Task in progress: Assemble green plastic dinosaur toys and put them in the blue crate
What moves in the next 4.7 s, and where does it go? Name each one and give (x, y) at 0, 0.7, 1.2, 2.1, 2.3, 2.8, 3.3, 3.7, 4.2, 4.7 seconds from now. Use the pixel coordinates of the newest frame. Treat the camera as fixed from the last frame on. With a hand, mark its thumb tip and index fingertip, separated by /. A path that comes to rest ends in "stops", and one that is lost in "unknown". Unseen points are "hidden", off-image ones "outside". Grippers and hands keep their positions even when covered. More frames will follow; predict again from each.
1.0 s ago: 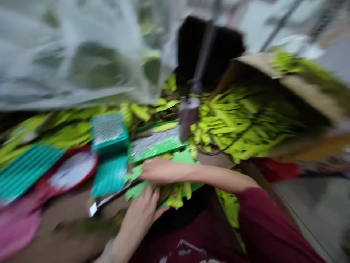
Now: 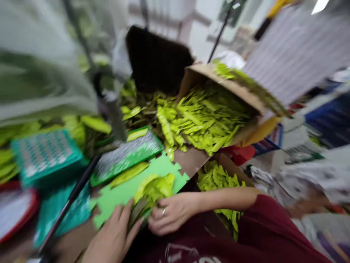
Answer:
green dinosaur shell half (hollow back): (155, 190) (162, 188) (161, 186) (153, 187) (156, 185) (153, 189) (154, 187) (157, 186) (161, 185) (160, 184)
dark olive plastic blade: (138, 212) (100, 250) (106, 252) (111, 236) (107, 233) (109, 234) (112, 237) (111, 237) stops
left hand: (135, 216)/(133, 201) (152, 224)/(136, 190) (153, 224)/(139, 189) (167, 216)/(166, 210) (162, 211)/(163, 212) (147, 223)/(150, 216) (147, 226)/(148, 214) (151, 224)/(151, 211) (157, 222)/(157, 208) (153, 225)/(157, 210)
right hand: (160, 227)/(156, 225) (163, 197)/(152, 196) (160, 198)/(140, 202) (162, 203)/(150, 207) (163, 201)/(159, 200) (152, 210)/(149, 212) (155, 203)/(155, 207) (159, 202)/(155, 200) (164, 207)/(158, 213) (163, 210)/(160, 216)

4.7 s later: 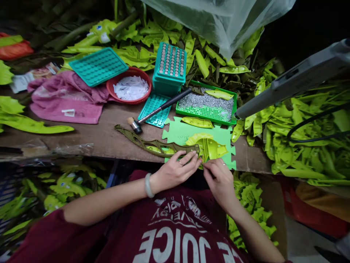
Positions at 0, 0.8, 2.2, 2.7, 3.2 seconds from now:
green dinosaur shell half (hollow back): (206, 148) (207, 149) (208, 149) (202, 142) hidden
dark olive plastic blade: (155, 147) (156, 147) (160, 150) (136, 142) hidden
translucent plastic bag liner: (221, 18) (221, 18) outside outside hidden
left hand: (192, 169)/(201, 163) (190, 168)/(200, 164) (198, 169)/(203, 155) unknown
right hand: (207, 167)/(202, 169) (205, 166)/(203, 171) (204, 37)/(203, 40) unknown

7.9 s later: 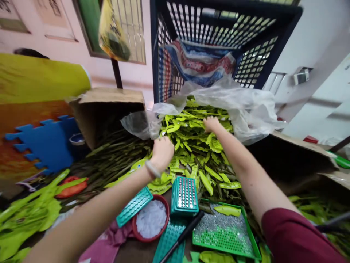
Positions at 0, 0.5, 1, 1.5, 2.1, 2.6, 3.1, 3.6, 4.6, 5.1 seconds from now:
green dinosaur shell half with blue eye: hidden (199, 163) outside outside outside outside outside (206, 259) (218, 250) (220, 247)
left hand: (167, 148)/(167, 149) (171, 226)/(168, 200) outside outside outside outside outside outside outside outside
right hand: (203, 124)/(206, 121) (204, 164)/(205, 164) outside outside outside outside outside outside/(195, 256) outside outside

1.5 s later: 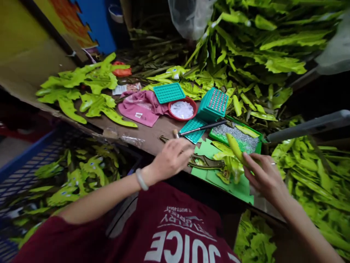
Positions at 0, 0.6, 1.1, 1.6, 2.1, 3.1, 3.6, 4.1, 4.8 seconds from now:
green dinosaur shell half (hollow back): (230, 168) (228, 164) (234, 152) (225, 161) (224, 170) (227, 167) (229, 171) stops
dark olive plastic blade: (197, 161) (184, 155) (188, 158) (183, 158) (189, 160) (186, 156) (185, 157) (194, 162) (180, 155)
green dinosaur shell half with blue eye: (236, 153) (239, 161) (224, 153) (224, 138) (217, 134) (230, 133) (231, 133) (212, 131) (226, 168)
left hand: (194, 159)/(199, 153) (214, 178)/(221, 170) (171, 151)/(179, 145) (183, 156)/(184, 162) (183, 153)/(182, 163) (176, 160)/(174, 157) (216, 187)/(221, 176) (186, 166)/(194, 156) (166, 155)/(177, 145)
right hand: (244, 165)/(244, 151) (249, 177)/(246, 160) (214, 158)/(203, 147) (203, 170)/(199, 156) (211, 144)/(209, 130) (228, 155)/(223, 144) (230, 149)/(226, 144) (214, 136)/(206, 126) (208, 171)/(189, 164)

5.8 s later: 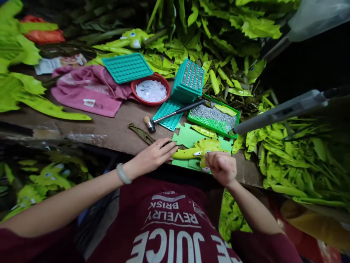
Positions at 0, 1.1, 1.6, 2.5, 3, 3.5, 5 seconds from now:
green dinosaur shell half (hollow back): (210, 154) (210, 154) (205, 146) (205, 145) (212, 147) stops
dark olive plastic blade: (148, 139) (175, 143) (153, 131) (149, 132) (155, 133) stops
green dinosaur shell half with blue eye: (205, 151) (209, 150) (205, 145) (204, 144) (211, 145) stops
grey electric screwdriver: (280, 112) (270, 87) (260, 91) (245, 97) (250, 87) hidden (236, 81)
left hand: (172, 157)/(180, 147) (218, 129)/(218, 120) (192, 148)/(198, 140) (188, 147)/(199, 138) (195, 149)/(204, 140) (195, 147)/(197, 138) (195, 149)/(196, 139)
right hand: (229, 164)/(227, 176) (238, 105)/(246, 101) (232, 105)/(239, 103) (220, 134)/(224, 117) (231, 108)/(237, 104) unknown

